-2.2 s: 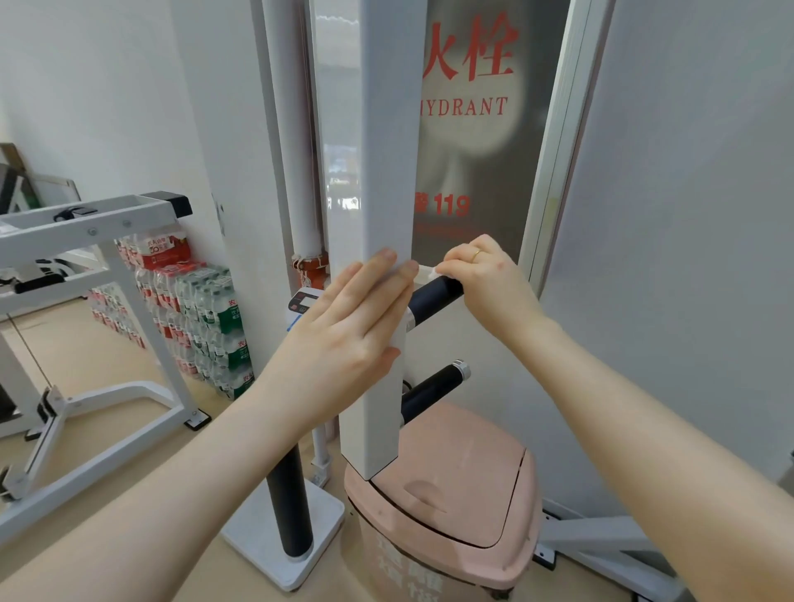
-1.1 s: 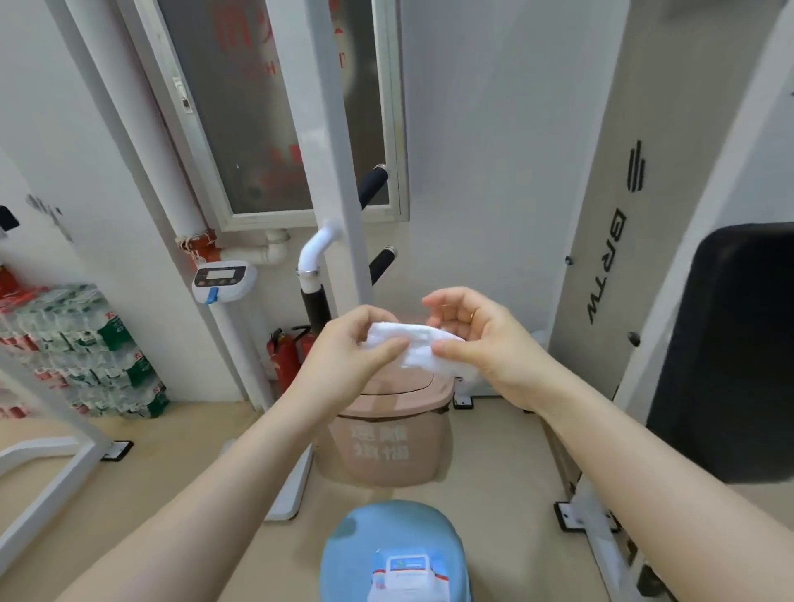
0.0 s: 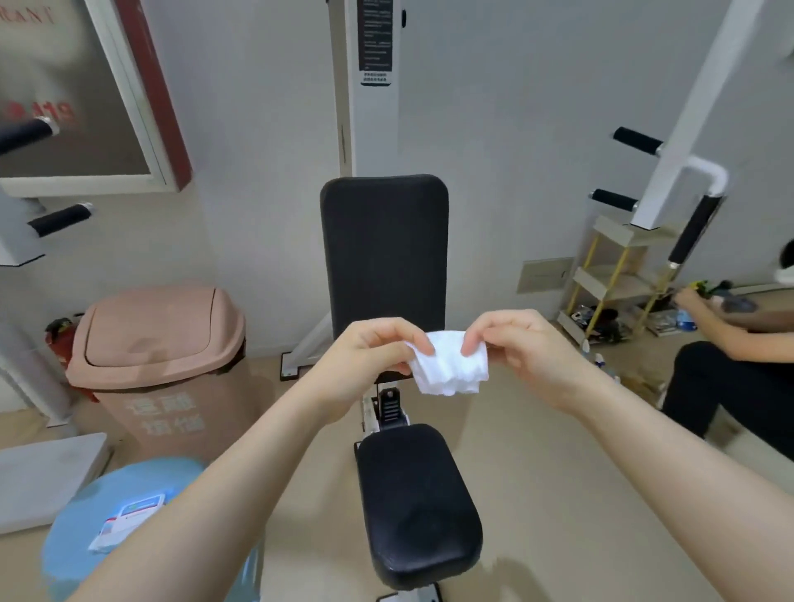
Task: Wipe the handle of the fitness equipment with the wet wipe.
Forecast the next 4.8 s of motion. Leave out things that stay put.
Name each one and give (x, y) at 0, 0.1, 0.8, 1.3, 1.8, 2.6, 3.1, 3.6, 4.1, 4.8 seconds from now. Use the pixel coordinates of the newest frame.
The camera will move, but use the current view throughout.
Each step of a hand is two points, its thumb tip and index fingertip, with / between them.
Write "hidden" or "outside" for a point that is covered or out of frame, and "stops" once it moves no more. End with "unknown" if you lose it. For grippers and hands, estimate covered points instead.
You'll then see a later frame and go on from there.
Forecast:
white wet wipe: (448, 362) (482, 323) (652, 231) (754, 198) (708, 227) (704, 227) (705, 231) (706, 230) (710, 209) (699, 220)
left hand: (408, 352)/(432, 355) (448, 316)/(472, 323) (641, 236)/(641, 234) (727, 175)/(717, 180) (720, 183)/(711, 185) (725, 182)/(734, 177) (722, 182)/(714, 184) (724, 183)/(723, 181) stops
right hand: (473, 336)/(466, 356) (488, 299)/(499, 316) (655, 223)/(646, 222) (752, 188)/(750, 188) (704, 227)/(699, 217) (702, 230)/(698, 210) (707, 223)/(691, 215) (698, 232)/(714, 225) (703, 218)/(719, 208) (704, 222)/(700, 221)

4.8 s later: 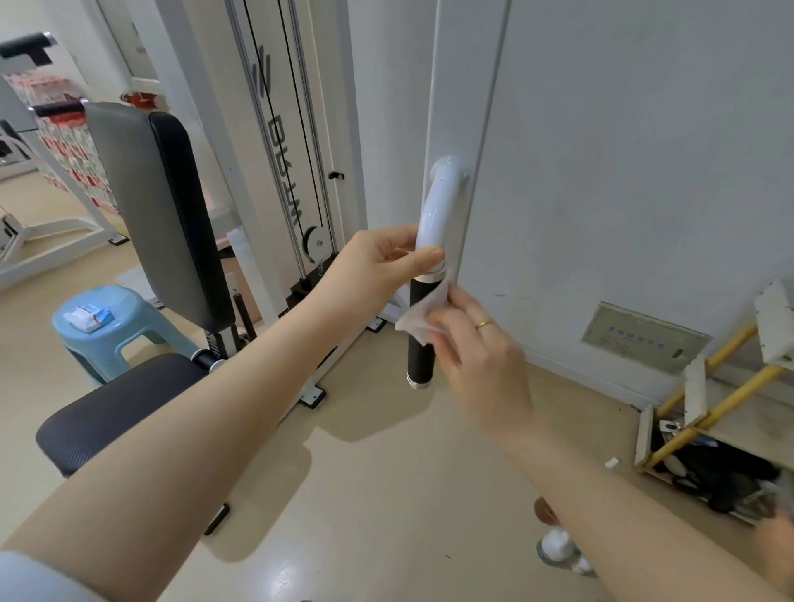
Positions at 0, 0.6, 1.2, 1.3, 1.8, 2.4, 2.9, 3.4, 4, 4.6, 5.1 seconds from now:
white wet wipe: (423, 315) (427, 323) (431, 363) (467, 331) (445, 355) (441, 339) (436, 344) (420, 340) (443, 356) (462, 370) (452, 292)
left hand: (443, 249)/(458, 240) (471, 257)/(484, 247) (458, 255)/(471, 244) (453, 255)/(466, 247) (446, 256)/(459, 248) (453, 254)/(462, 248) (454, 252)/(465, 246) (435, 254)/(451, 252) (414, 258)/(426, 262) (458, 260)/(474, 260) (440, 255)/(448, 241)
right hand: (432, 325)/(433, 320) (445, 320)/(439, 323) (450, 357)/(443, 359) (478, 321)/(470, 323) (436, 342)/(420, 346) (447, 341)/(439, 299) (437, 349)/(440, 310) (443, 336)/(421, 319) (468, 367)/(467, 356) (485, 362)/(464, 353) (442, 302)/(416, 293)

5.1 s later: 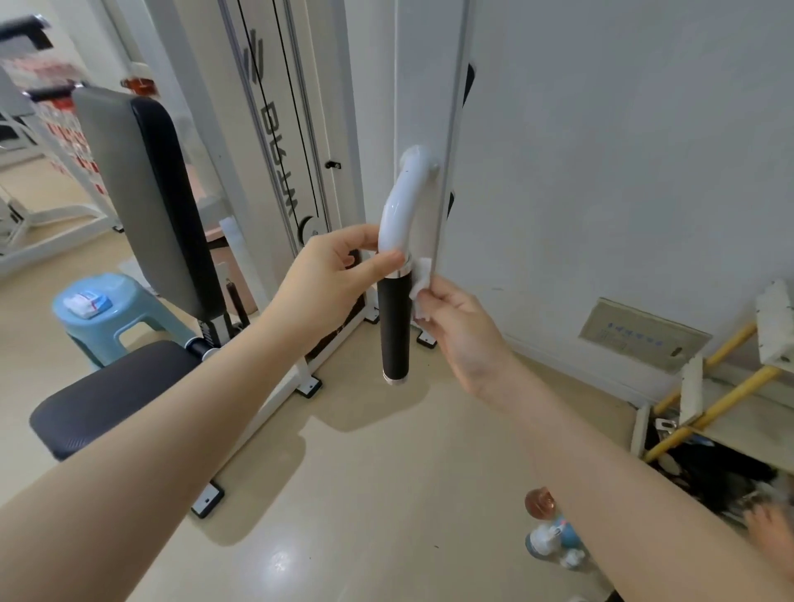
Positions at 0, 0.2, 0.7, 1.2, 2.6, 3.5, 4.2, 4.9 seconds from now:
white wet wipe: (421, 285) (413, 314) (444, 310) (420, 350) (332, 261) (384, 190) (409, 186) (414, 205)
left hand: (402, 247)/(411, 233) (398, 247)/(409, 232) (427, 254)/(436, 242) (417, 252)/(427, 238) (318, 186)/(340, 150) (367, 190)/(374, 170) (396, 207)/(400, 202) (399, 183)/(383, 165)
right hand: (411, 296)/(383, 286) (416, 294)/(383, 317) (406, 313)/(435, 315) (423, 351)/(407, 307) (323, 261)/(328, 257) (384, 194)/(370, 188) (416, 216)/(400, 191) (417, 234)/(389, 217)

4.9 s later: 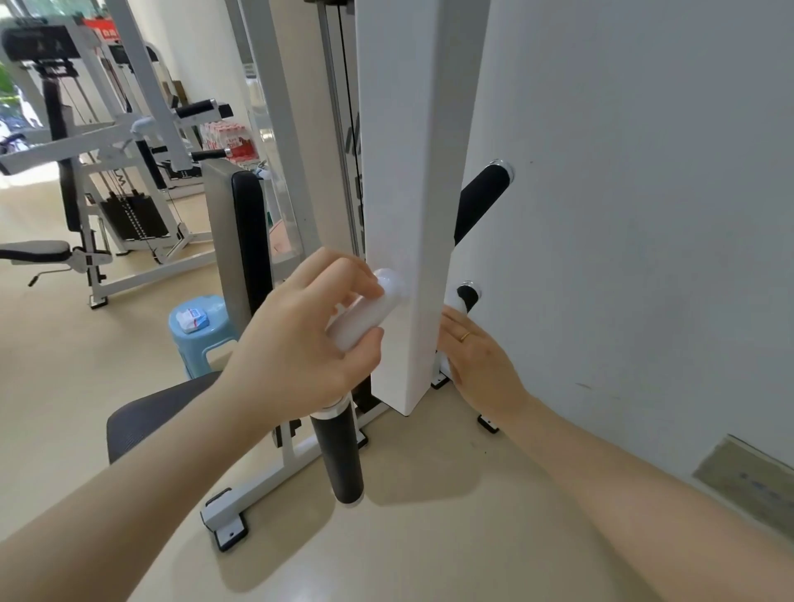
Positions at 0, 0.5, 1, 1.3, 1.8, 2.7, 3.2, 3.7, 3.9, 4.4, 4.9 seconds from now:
white wet wipe: (454, 310) (472, 314) (427, 337) (444, 325) (430, 281) (424, 343) (470, 214) (472, 204) (487, 193) (479, 200) (466, 262)
left hand: (384, 327)/(380, 295) (374, 320)/(370, 294) (359, 316)/(359, 284) (359, 317)/(362, 283) (360, 318)/(359, 284) (359, 319)/(360, 283) (374, 335)/(395, 294) (402, 321)/(389, 294) (407, 321)/(384, 300) (408, 317)/(387, 295) (423, 322)/(405, 301)
right hand: (453, 343)/(422, 319) (460, 308)/(460, 294) (420, 340)/(409, 318) (453, 313)/(444, 314) (429, 292)/(425, 296) (425, 346)/(419, 335) (473, 225)/(468, 221) (460, 236)/(435, 222) (495, 205)/(481, 184) (483, 218)/(472, 188) (457, 248)/(453, 233)

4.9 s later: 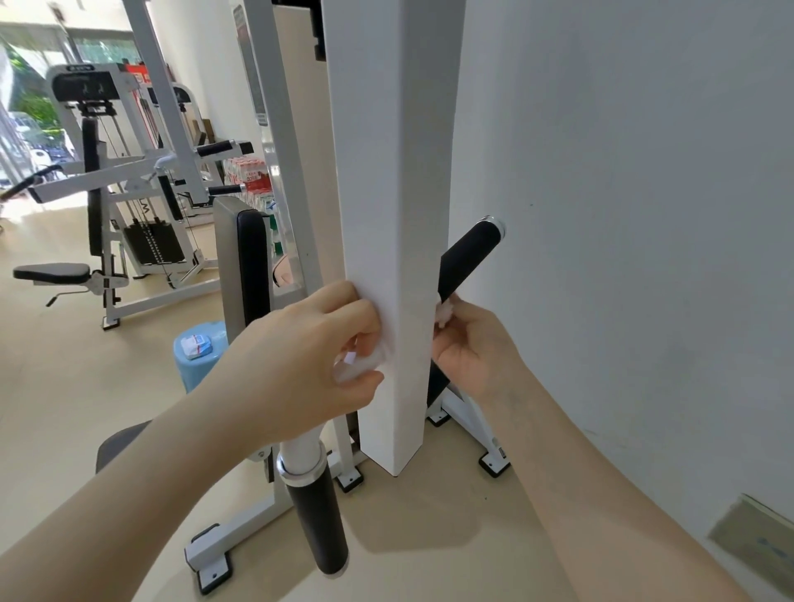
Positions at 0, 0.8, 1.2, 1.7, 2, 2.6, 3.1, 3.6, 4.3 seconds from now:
white wet wipe: (444, 312) (439, 242) (439, 237) (442, 238) (473, 213) (478, 225) (488, 246) (459, 270) (458, 279)
left hand: (382, 379)/(368, 355) (361, 368)/(353, 347) (348, 355)/(346, 336) (352, 363)/(348, 347) (364, 366)/(355, 351) (370, 369)/(367, 355) (363, 371)/(365, 354) (362, 358)/(361, 347) (368, 364)/(371, 347)
right hand: (435, 298)/(432, 282) (436, 266)/(407, 266) (419, 255)/(405, 268) (450, 229)/(426, 239) (471, 220)/(453, 221) (485, 245)/(468, 228) (489, 254)/(479, 239) (452, 272)/(447, 261) (456, 267)/(453, 271)

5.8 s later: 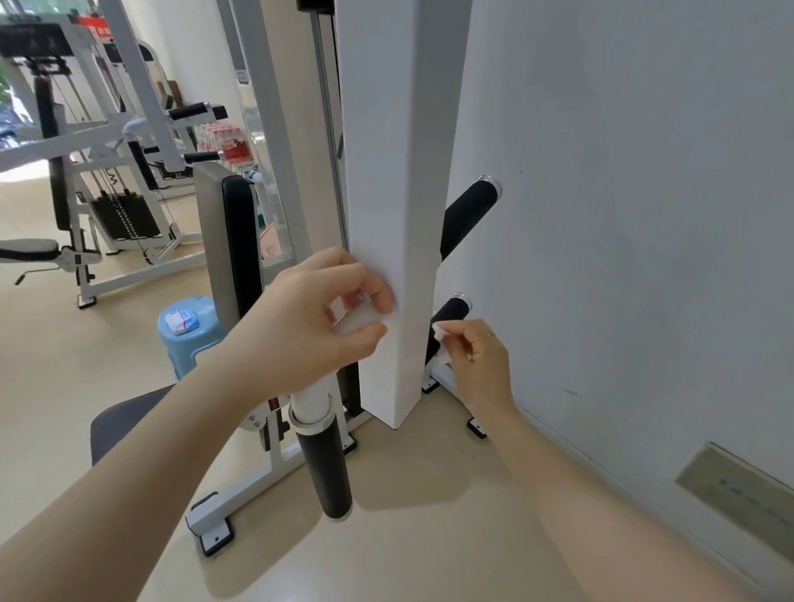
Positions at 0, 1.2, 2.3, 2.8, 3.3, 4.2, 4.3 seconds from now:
white wet wipe: (440, 335) outside outside outside outside outside outside
left hand: (383, 327)/(396, 311) outside outside outside outside outside outside/(2, 146)
right hand: (443, 335)/(430, 332) (48, 442)/(30, 431) outside outside outside outside outside

